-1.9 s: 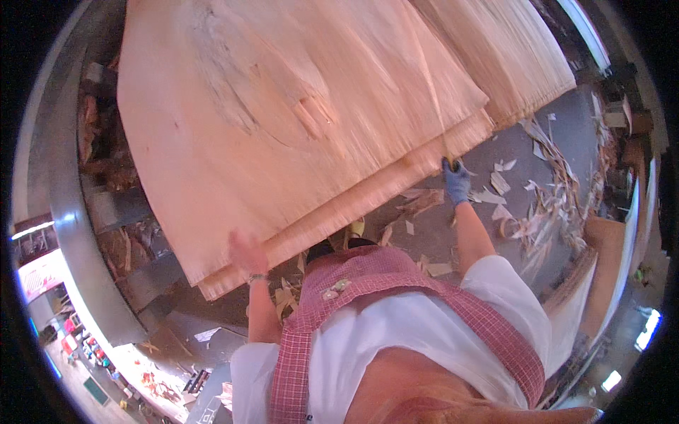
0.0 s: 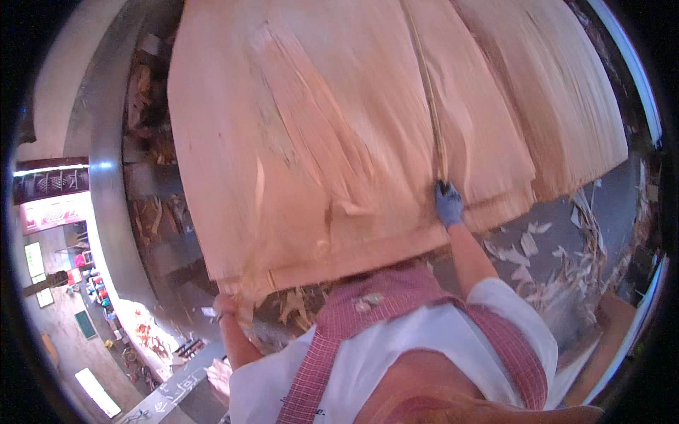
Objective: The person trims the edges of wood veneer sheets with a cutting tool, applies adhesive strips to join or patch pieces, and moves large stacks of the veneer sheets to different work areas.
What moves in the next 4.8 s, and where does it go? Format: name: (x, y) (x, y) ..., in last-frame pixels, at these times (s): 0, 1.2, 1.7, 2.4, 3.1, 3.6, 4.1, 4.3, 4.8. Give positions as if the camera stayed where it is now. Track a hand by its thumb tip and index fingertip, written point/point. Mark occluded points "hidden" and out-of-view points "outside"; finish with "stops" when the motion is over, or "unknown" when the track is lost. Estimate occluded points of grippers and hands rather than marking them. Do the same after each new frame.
long thin bamboo stick: (430, 93) (398, 29) (398, 29) (398, 29) (416, 87) (324, 91) (230, 110) (149, 189) (106, 267)
small dark utility knife: hidden (278, 41) (266, 12) (324, 46) (400, 179) hidden hidden hidden hidden
bunch of veneer scraps: (253, 260) (242, 164) (245, 165) (249, 165) (246, 268) (337, 415) (248, 368) (200, 365) (230, 372)
left hand: (224, 289)/(226, 288) (256, 148)/(241, 138) unknown
right hand: (438, 182)/(445, 188) (270, 49)/(282, 28) (263, 15)/(272, 10) (319, 44)/(321, 50) (391, 181)/(405, 166) (428, 171)/(433, 166) (263, 214)/(274, 212) (191, 248)/(197, 248) (134, 288)/(137, 289)

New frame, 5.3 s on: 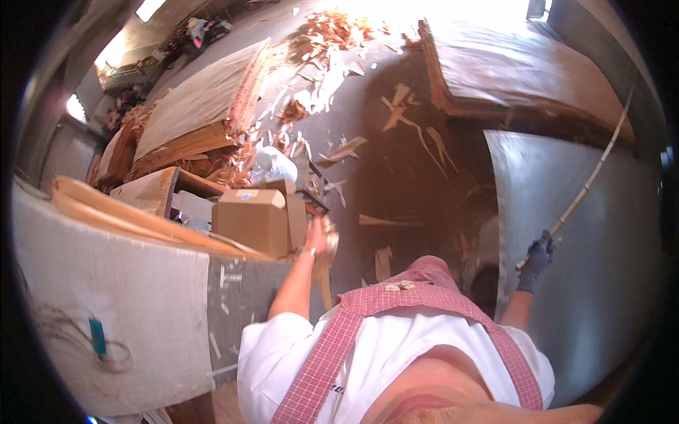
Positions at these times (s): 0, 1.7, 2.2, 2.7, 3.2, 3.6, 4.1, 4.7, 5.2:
long thin bamboo stick: (601, 164) (476, 45) (472, 42) (468, 39) (431, 44) (421, 64) (447, 153) hidden hidden
small dark utility knife: hidden hidden hidden hidden (453, 28) (448, 49) hidden hidden hidden
large veneer sheet with a hole: (525, 69) (480, 50) (484, 36) (470, 26) (477, 31) (481, 42) (534, 105) (585, 200) (582, 235)
left hand: (323, 233)/(319, 226) (430, 38)/(424, 40) (426, 44)/(431, 47) (432, 18)/(430, 19) (426, 13)/(428, 17) (419, 18)/(421, 23) (467, 59)/(468, 66) (509, 129)/(509, 134) (498, 159)/(494, 160)
right hand: (544, 234)/(540, 236) (453, 58)/(463, 64) (444, 7)/(453, 10) (441, 22)/(444, 28) (449, 25)/(453, 31) (444, 43)/(448, 50) (481, 110)/(483, 120) (520, 260)/(521, 278) (506, 338)/(503, 354)

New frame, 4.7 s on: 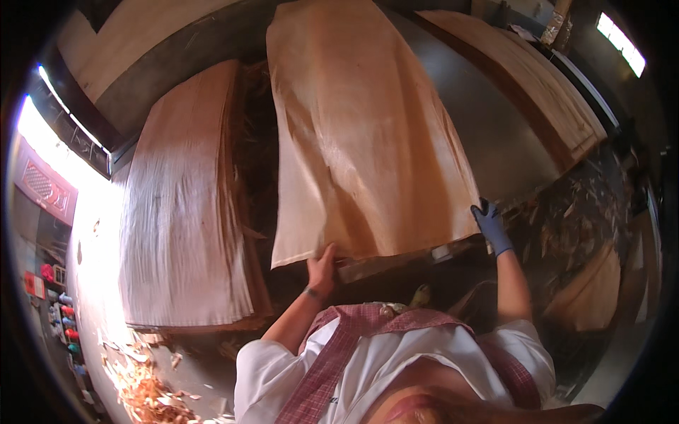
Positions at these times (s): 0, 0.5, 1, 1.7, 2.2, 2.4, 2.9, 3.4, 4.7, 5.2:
long thin bamboo stick: hidden hidden hidden hidden hidden hidden hidden (527, 173) (515, 124) (515, 124)
large veneer sheet with a hole: (363, 132) (392, 131) (406, 130) (423, 121) (423, 124) (438, 124) (463, 117) (470, 115) (470, 127) (491, 106)
left hand: (333, 248)/(335, 246) (356, 254)/(359, 259) (383, 251)/(388, 254) (390, 228)/(394, 233) (405, 229)/(407, 230) (432, 211)/(432, 212) (452, 197)/(454, 201) (449, 200)/(449, 206) (467, 199)/(473, 209) (511, 192)/(508, 197)
right hand: (474, 211)/(482, 204) (506, 191)/(511, 186) (519, 189)/(524, 191) (514, 195)/(516, 196) (525, 185)/(529, 183) (531, 175)/(535, 176) (546, 189)/(548, 187) (548, 162)/(546, 169) (545, 166)/(546, 164) (563, 242)/(562, 244)

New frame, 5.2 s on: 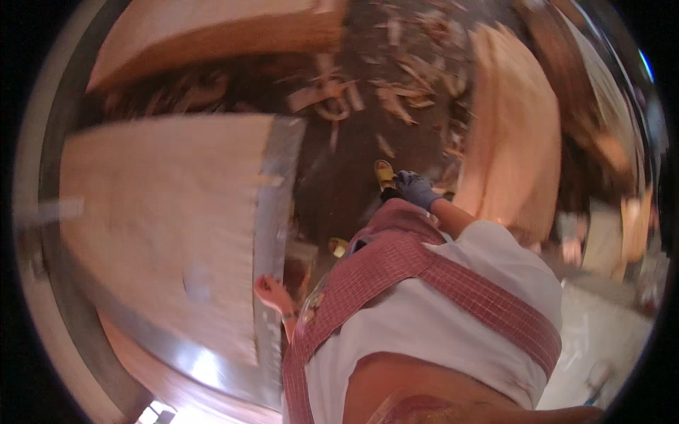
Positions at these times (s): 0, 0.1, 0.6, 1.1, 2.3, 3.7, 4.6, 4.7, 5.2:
small dark utility knife: hidden hidden hidden (506, 121) outside (75, 137) (140, 257) (138, 242) (133, 237)
narrow pinkish veneer sheet: (515, 138) (515, 138) (519, 104) (535, 95) outside (105, 156) (131, 275) (130, 278) (142, 276)
left hand: (263, 277)/(268, 279) (270, 255)/(273, 259) (362, 147)/(355, 159) (397, 116)/(390, 118) outside (149, 201)/(151, 204) (230, 303)/(236, 305) (225, 312)/(231, 314) (238, 299)/(246, 301)
right hand: (395, 181)/(398, 175) (416, 172)/(419, 167) (496, 156)/(504, 154) (502, 117)/(504, 119) outside (75, 137)/(72, 138) (140, 262)/(136, 278) (144, 244)/(139, 263) (136, 242)/(140, 255)

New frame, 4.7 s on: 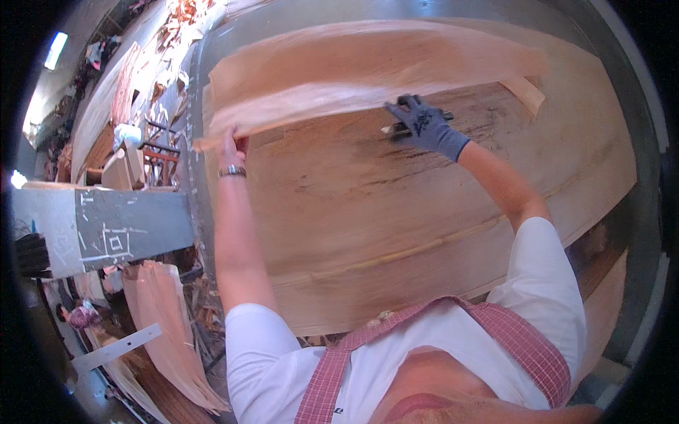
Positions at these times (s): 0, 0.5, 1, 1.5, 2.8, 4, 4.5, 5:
small dark utility knife: (408, 126) (431, 125) (385, 115) (234, 147) (235, 125) (433, 45) (457, 276) (439, 320)
narrow pinkish veneer sheet: (366, 72) (347, 90) (324, 96) (324, 96) (324, 96) (413, 104) (417, 209) (391, 245)
left hand: (233, 124)/(231, 125) (233, 144)/(229, 147) (235, 149)/(211, 146) (231, 158)/(217, 150) (257, 145)/(209, 126) (277, 132)/(266, 125) (277, 133)/(260, 123) (266, 134)/(251, 125)
right hand: (396, 128)/(388, 97) (424, 120)/(404, 105) (375, 122)/(377, 110) (247, 150)/(243, 144) (244, 125)/(242, 123) (424, 52)/(430, 42) (468, 271)/(468, 246) (446, 329)/(452, 311)

